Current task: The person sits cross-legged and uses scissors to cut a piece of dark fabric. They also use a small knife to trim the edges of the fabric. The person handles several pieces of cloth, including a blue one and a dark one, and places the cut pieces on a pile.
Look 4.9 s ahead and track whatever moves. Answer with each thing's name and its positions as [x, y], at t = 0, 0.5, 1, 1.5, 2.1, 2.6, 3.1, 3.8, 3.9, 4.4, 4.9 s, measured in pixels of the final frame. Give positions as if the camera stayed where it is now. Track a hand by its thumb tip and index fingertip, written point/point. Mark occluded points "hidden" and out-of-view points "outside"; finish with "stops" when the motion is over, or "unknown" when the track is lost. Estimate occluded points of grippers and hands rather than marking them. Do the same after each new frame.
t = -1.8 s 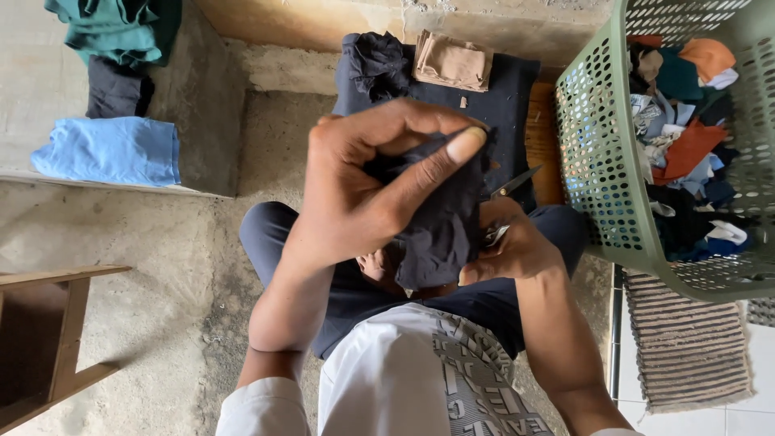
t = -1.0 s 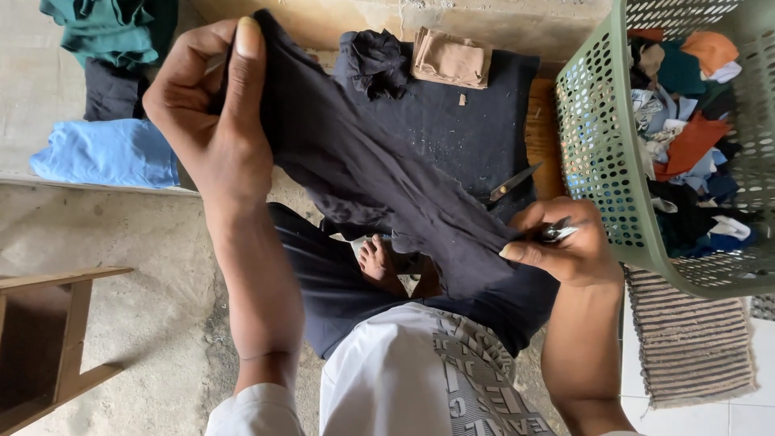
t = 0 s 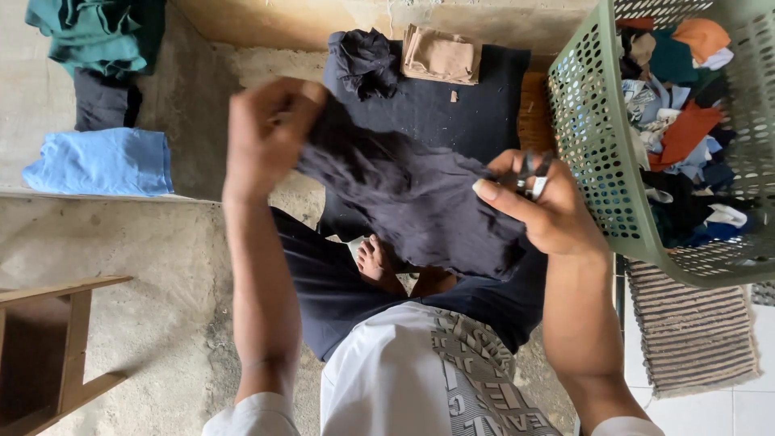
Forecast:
dark fabric piece: [418, 200] [427, 218] [425, 205] [440, 205] [453, 208] [458, 199] [459, 212] [441, 205] [434, 204] [383, 200] [384, 220]
small black and silver thread snips: [534, 179] [489, 163] [510, 185] [561, 194] [591, 202] [588, 206] [575, 201] [540, 194] [530, 192] [459, 177] [453, 150]
left hand: [320, 94]/[327, 106] [456, 207]/[424, 216] [427, 167]/[416, 200] [434, 189]/[432, 191] [431, 185]/[433, 190] [464, 217]/[454, 189] [464, 210]/[431, 178] [413, 185]/[388, 165] [405, 179]/[383, 159] [374, 153]/[367, 137] [386, 187]/[381, 175]
right hand: [481, 191]/[484, 194] [446, 180]/[442, 185] [459, 200]/[464, 184] [472, 191]/[490, 188] [504, 191]/[514, 191] [498, 187]/[513, 188] [498, 182]/[508, 180] [488, 176]/[497, 176] [481, 179]/[490, 177] [429, 175]/[427, 194] [449, 163]/[468, 156]

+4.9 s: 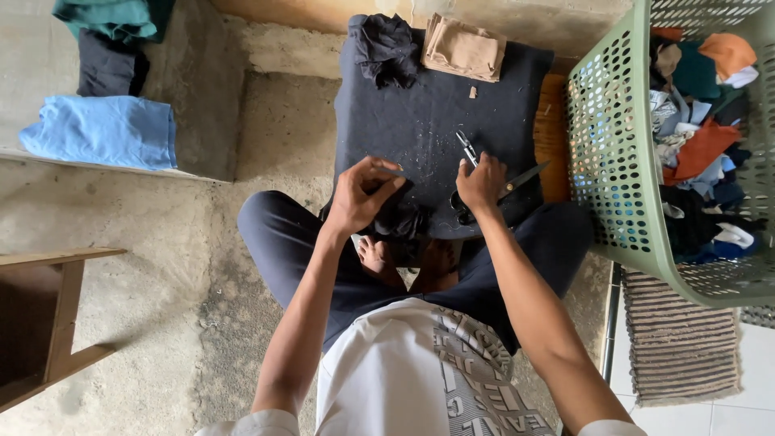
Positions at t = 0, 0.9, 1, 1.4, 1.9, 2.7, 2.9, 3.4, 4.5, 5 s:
dark fabric piece: [397, 216] [402, 208] [405, 203] [373, 204] [386, 207] [404, 207] [407, 203] [377, 206] [404, 219] [378, 289]
left hand: [402, 182]/[397, 170] [394, 172]/[384, 159] [383, 176]/[376, 179] [410, 193]/[417, 213] [403, 213]/[404, 222] [399, 213]/[396, 204] [393, 202]/[393, 187] [375, 202]/[343, 166] [381, 209]/[381, 208] [345, 298]/[338, 298]
right hand: [462, 161]/[481, 156] [429, 194]/[429, 187] [432, 193]/[429, 186] [412, 225]/[414, 229] [431, 232]/[419, 230] [432, 212]/[440, 189] [435, 203]/[439, 187] [398, 206]/[385, 193] [439, 195]/[433, 193] [457, 264]/[433, 261]

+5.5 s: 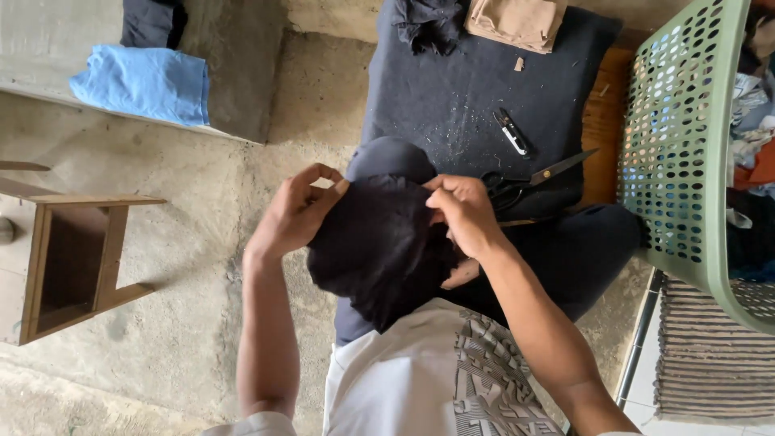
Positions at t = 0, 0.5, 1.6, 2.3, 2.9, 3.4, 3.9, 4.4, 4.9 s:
dark fabric piece: [378, 246] [403, 230] [403, 220] [394, 216] [401, 210] [398, 210] [396, 211] [394, 211] [394, 224]
large black-handled scissors: [539, 177] [539, 177] [539, 177] [539, 177] [539, 177] [539, 173] [548, 180] [523, 133] [483, 118]
left hand: [340, 188]/[343, 192] [389, 180]/[380, 181] [396, 156]/[392, 159] [433, 189]/[429, 166] [435, 205]/[389, 151] [434, 204]/[381, 147] [421, 194]/[377, 146] [432, 200]/[373, 141] [409, 176]/[370, 121]
right hand: [426, 199]/[416, 196] [458, 182]/[453, 173] [461, 173]/[463, 162] [455, 173]/[458, 163] [506, 181]/[522, 195] [488, 179]/[514, 184] [523, 187]/[529, 185] [455, 185]/[501, 165] [429, 174]/[470, 156]

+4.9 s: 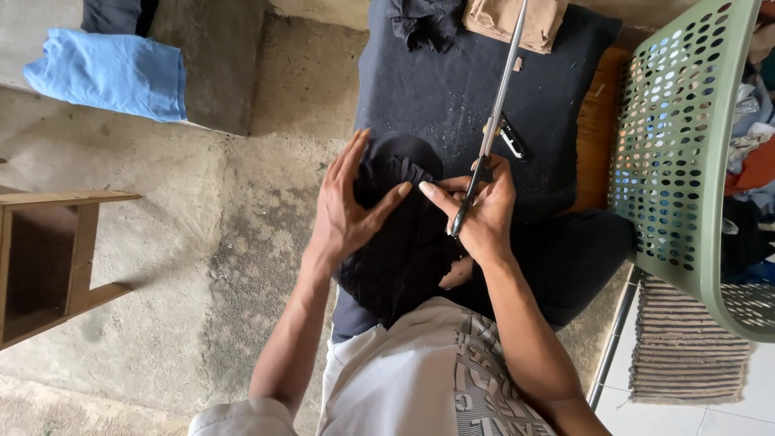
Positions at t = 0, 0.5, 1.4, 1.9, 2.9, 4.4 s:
dark fabric piece: [394, 240] [385, 244] [386, 239] [383, 239] [387, 228] [371, 216]
large black-handled scissors: [489, 133] [495, 127] [488, 121] [495, 133] [452, 121] [454, 110]
left hand: [411, 192]/[368, 132] [399, 186]/[389, 167] [421, 183]/[440, 171] [421, 183]/[447, 172] [424, 198]/[380, 163] [420, 214]/[420, 200]
right hand: [429, 187]/[472, 169] [439, 188]/[476, 167] [440, 185]/[477, 158] [473, 205]/[491, 168] [422, 174]/[457, 147] [427, 179]/[458, 149]

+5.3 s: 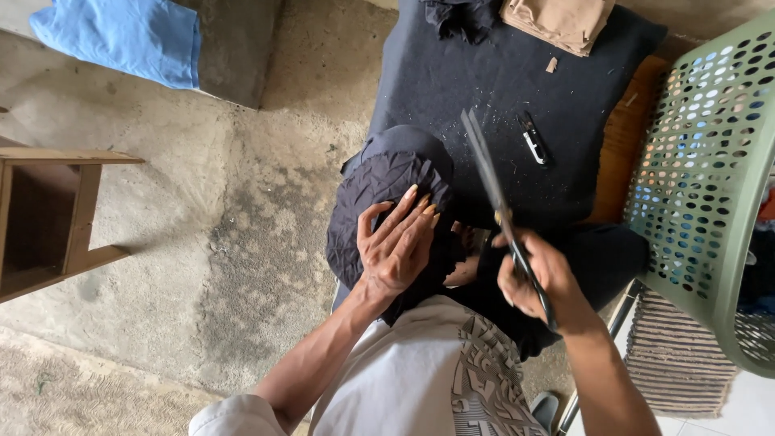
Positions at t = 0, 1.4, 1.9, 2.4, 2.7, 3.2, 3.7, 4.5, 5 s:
dark fabric piece: [381, 218] [389, 220] [383, 233] [394, 245] [393, 248] [436, 248] [513, 253] [511, 271] [511, 212]
large black-handled scissors: [504, 218] [508, 145] [468, 174] [444, 193] [513, 154] [556, 157] [570, 155] [642, 236] [642, 236]
left hand: [433, 216]/[436, 211] [444, 223]/[436, 218] [440, 200]/[427, 220] [397, 199]/[400, 236] [395, 213]/[397, 235] [449, 274]/[443, 264] [522, 311]/[514, 299] [524, 278]/[472, 285] [548, 243]/[504, 238]
right hand: [502, 275]/[495, 245] [452, 196]/[485, 173] [432, 221]/[470, 190] [407, 243]/[441, 207] [474, 196]/[511, 176] [512, 181]/[541, 184] [540, 194]/[556, 189] [546, 279]/[558, 267] [565, 227]/[580, 229]

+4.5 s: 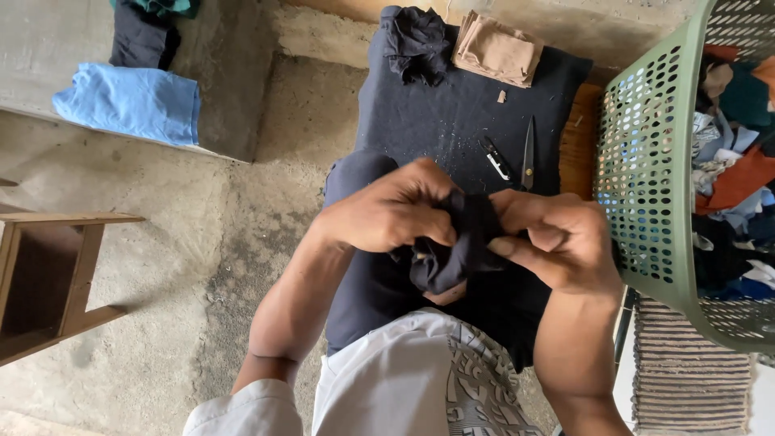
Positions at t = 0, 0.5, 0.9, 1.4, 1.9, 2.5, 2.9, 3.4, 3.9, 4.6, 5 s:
dark fabric piece: [458, 240] [455, 196] [444, 201] [443, 204] [468, 206] [480, 224] [481, 229] [478, 243] [488, 257] [488, 240] [481, 237]
small black and silver thread snips: [495, 159] [495, 159] [495, 159] [489, 157] [514, 152] [544, 221] [567, 246] [555, 259] [601, 276] [591, 268] [621, 281]
left hand: [463, 237]/[422, 248] [480, 209]/[446, 210] [480, 213]/[419, 210] [483, 218]/[415, 207] [457, 221]/[422, 223] [460, 222]/[455, 246] [449, 244]/[508, 170] [483, 236]/[465, 240] [484, 229]/[420, 227] [481, 213]/[465, 231] [519, 269]/[514, 246]
right hand: [493, 248]/[500, 237] [507, 209]/[519, 209] [486, 153]/[508, 148] [484, 163]/[495, 162] [512, 154]/[530, 146] [485, 219]/[493, 215] [496, 234]/[510, 232] [498, 275]/[505, 222] [532, 263]/[590, 256] [523, 245]/[542, 213] [536, 244]/[562, 226]

